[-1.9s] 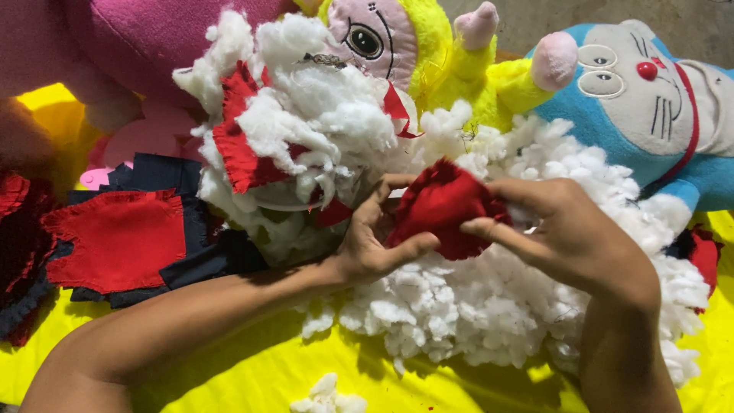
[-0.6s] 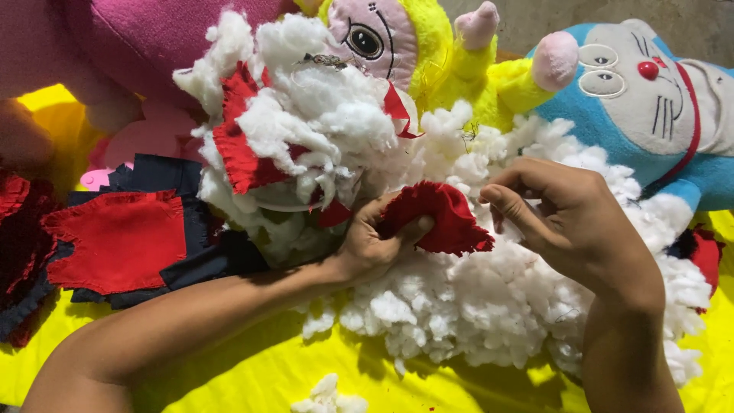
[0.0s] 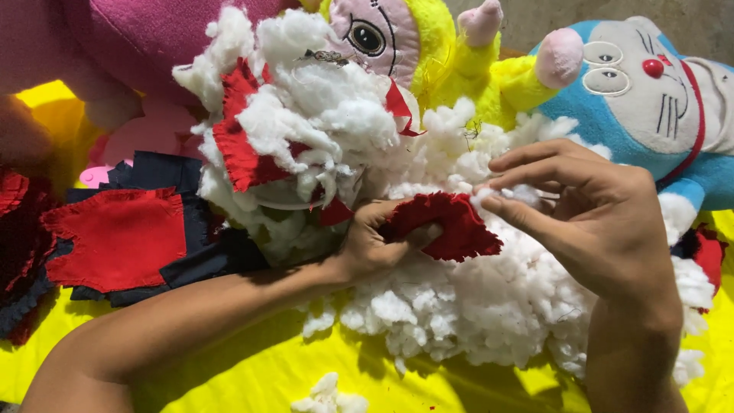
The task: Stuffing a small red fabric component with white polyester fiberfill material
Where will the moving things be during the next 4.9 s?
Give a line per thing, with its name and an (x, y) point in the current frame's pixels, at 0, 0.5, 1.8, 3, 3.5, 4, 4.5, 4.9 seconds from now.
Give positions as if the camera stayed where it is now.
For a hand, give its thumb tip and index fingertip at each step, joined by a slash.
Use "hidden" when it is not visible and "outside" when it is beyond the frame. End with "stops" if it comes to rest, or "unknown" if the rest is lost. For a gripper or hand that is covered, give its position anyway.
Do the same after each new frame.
small red fabric pouch: (444, 225) (442, 226) (441, 227) (432, 233) (430, 232) (429, 233) (428, 233) (442, 236)
white fiberfill tuft: (482, 197) (485, 209) (468, 215) hidden hidden hidden hidden hidden
left hand: (432, 230)/(439, 214) (434, 234)/(433, 228) (436, 238)/(427, 234) (432, 243)/(429, 233) (433, 240)/(438, 226) (432, 240)/(439, 224) (432, 241)/(438, 228) (430, 234)/(438, 221)
right hand: (482, 210)/(489, 184) (487, 221)/(476, 200) (495, 225)/(469, 205) (463, 256)/(451, 230) (459, 252)/(452, 227) (457, 251)/(439, 246) (450, 254)/(433, 250) (516, 226)/(460, 213)

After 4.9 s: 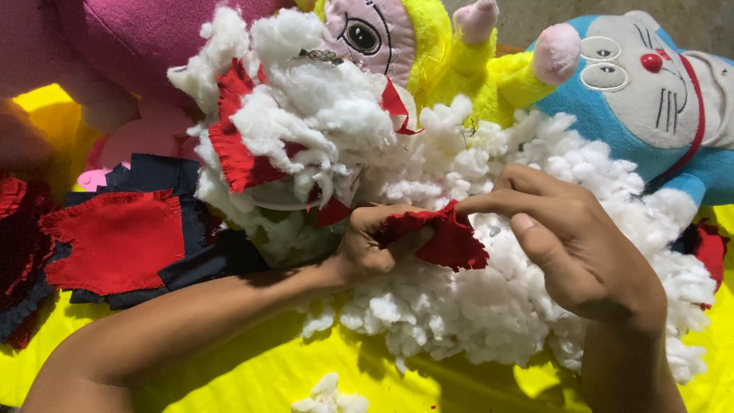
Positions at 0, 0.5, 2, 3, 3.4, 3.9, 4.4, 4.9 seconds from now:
left hand: (428, 233)/(437, 220) (445, 258)/(442, 211) (446, 263)/(443, 218) (441, 258)/(445, 226) (435, 247)/(438, 221) (432, 246)/(433, 231) (436, 252)/(432, 232) (442, 261)/(437, 200)
right hand: (513, 224)/(458, 212) (474, 235)/(485, 209) (471, 258)/(443, 197) (452, 282)/(456, 256) (449, 288)/(452, 243) (437, 297)/(438, 277) (442, 290)/(437, 278) (469, 270)/(453, 250)

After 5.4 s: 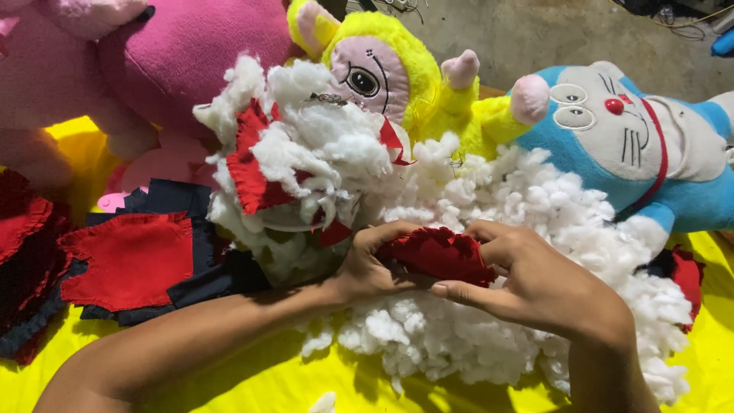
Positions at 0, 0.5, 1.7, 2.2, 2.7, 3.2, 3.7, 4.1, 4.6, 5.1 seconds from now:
small red fabric pouch: (439, 255) (433, 248) (444, 242) (458, 237) (447, 245) (445, 251) (442, 257) (445, 258) (465, 203) (467, 226)
left hand: (434, 285)/(432, 233) (434, 280)/(416, 237) (420, 260)/(433, 249) (433, 268)/(428, 251) (423, 251)/(429, 240) (427, 251)/(433, 247) (425, 263)/(416, 265) (429, 256)/(427, 246) (417, 246)/(414, 229) (432, 256)/(427, 228)
right hand: (437, 292)/(460, 292) (435, 276)/(441, 233) (440, 260)/(437, 233) (460, 243)/(473, 211) (449, 266)/(462, 252) (458, 252)/(456, 246) (441, 267)/(444, 256) (448, 254)/(450, 245) (487, 196)/(504, 180) (487, 235)/(475, 201)

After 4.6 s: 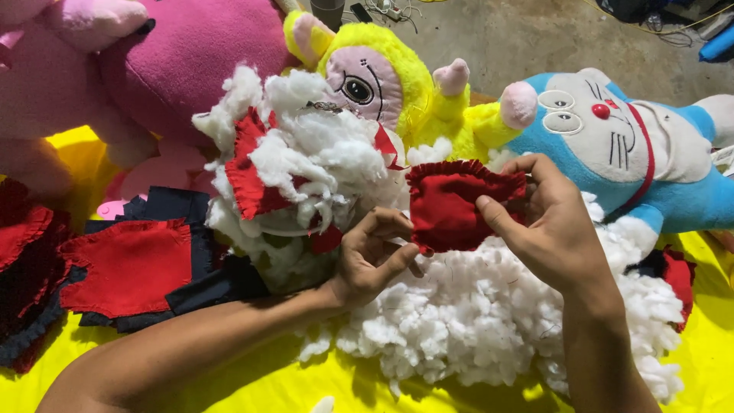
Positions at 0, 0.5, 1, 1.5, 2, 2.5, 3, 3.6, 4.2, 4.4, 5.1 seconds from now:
small red fabric pouch: (459, 206) (462, 229) (458, 244) (460, 250) (419, 229) (409, 218) (421, 227) (427, 244) (422, 236) stops
white fiberfill tuft: hidden hidden hidden hidden hidden hidden (505, 209) (452, 248) (445, 247) (447, 242) (451, 239)
left hand: (413, 249)/(410, 233) (428, 259)/(422, 231) (431, 262)/(431, 244) (432, 268)/(418, 240) (414, 245)/(428, 230) (403, 232)/(418, 226) (405, 235)/(406, 209) (416, 256)/(426, 224) (415, 247)/(422, 218) stops
right hand: (480, 199)/(496, 184) (481, 238)/(468, 204) (467, 252)/(460, 232) (473, 262)/(470, 243) (471, 265)/(468, 220) (467, 254)/(462, 232) (506, 228)/(508, 222) (454, 265)/(454, 247) (442, 266)/(448, 254) (437, 263)/(450, 246) (449, 244)/(453, 224)

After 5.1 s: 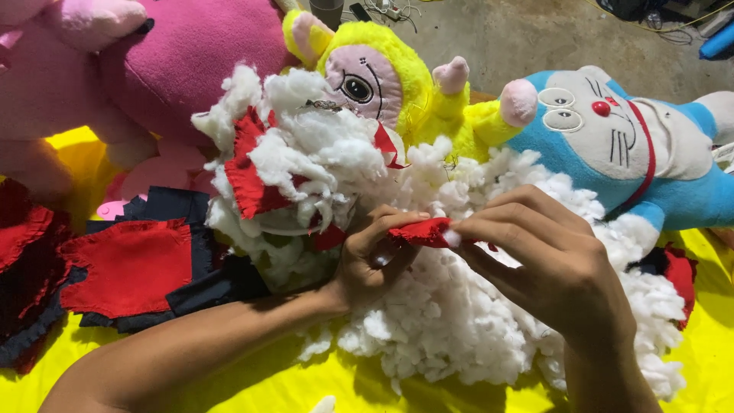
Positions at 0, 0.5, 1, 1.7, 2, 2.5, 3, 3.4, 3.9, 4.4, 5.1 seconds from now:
small red fabric pouch: (428, 233) (432, 239) (435, 242) (418, 219) (414, 218) (428, 232) (441, 251) (441, 254) (434, 254) stops
white fiberfill tuft: hidden hidden hidden hidden hidden (514, 230) (514, 239) (492, 237) (471, 238) (464, 252) (446, 241)
left hand: (414, 244)/(421, 220) (418, 249)/(425, 222) (421, 254)/(424, 236) (402, 240)/(405, 220) (398, 237)/(402, 218) (406, 242)/(404, 232) (418, 256)/(422, 237) (420, 258)/(424, 243) (421, 262)/(425, 243) (416, 267)/(428, 250) (420, 262)/(424, 241)
right hand: (450, 243)/(454, 223) (440, 274)/(440, 247) (453, 264)/(452, 239) (483, 247)/(475, 224) (466, 292)/(463, 258) (523, 244)/(509, 225) (492, 255)/(514, 230) (494, 246)/(494, 232) (471, 264)/(456, 244) (463, 269)/(468, 247) (459, 267)/(457, 243)

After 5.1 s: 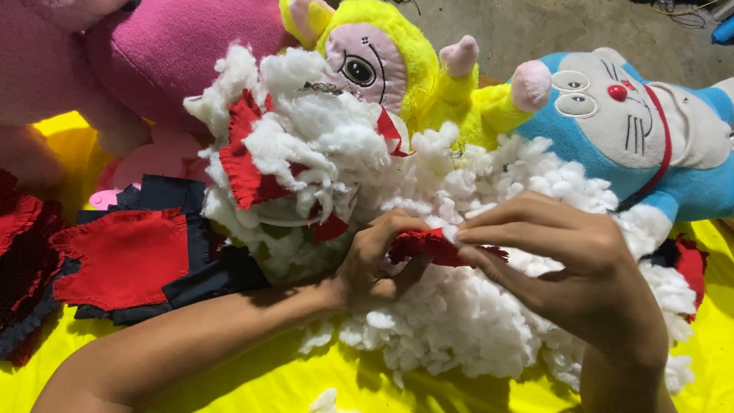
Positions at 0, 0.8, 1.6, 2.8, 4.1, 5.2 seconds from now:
small red fabric pouch: (438, 247) (439, 249) (440, 256) (441, 267) (432, 254) (432, 254)
right hand: (465, 261)/(464, 236) (447, 282)/(437, 241) (439, 288)/(443, 258) (443, 291)/(444, 283) (435, 292)/(428, 258) (433, 282)/(435, 263)

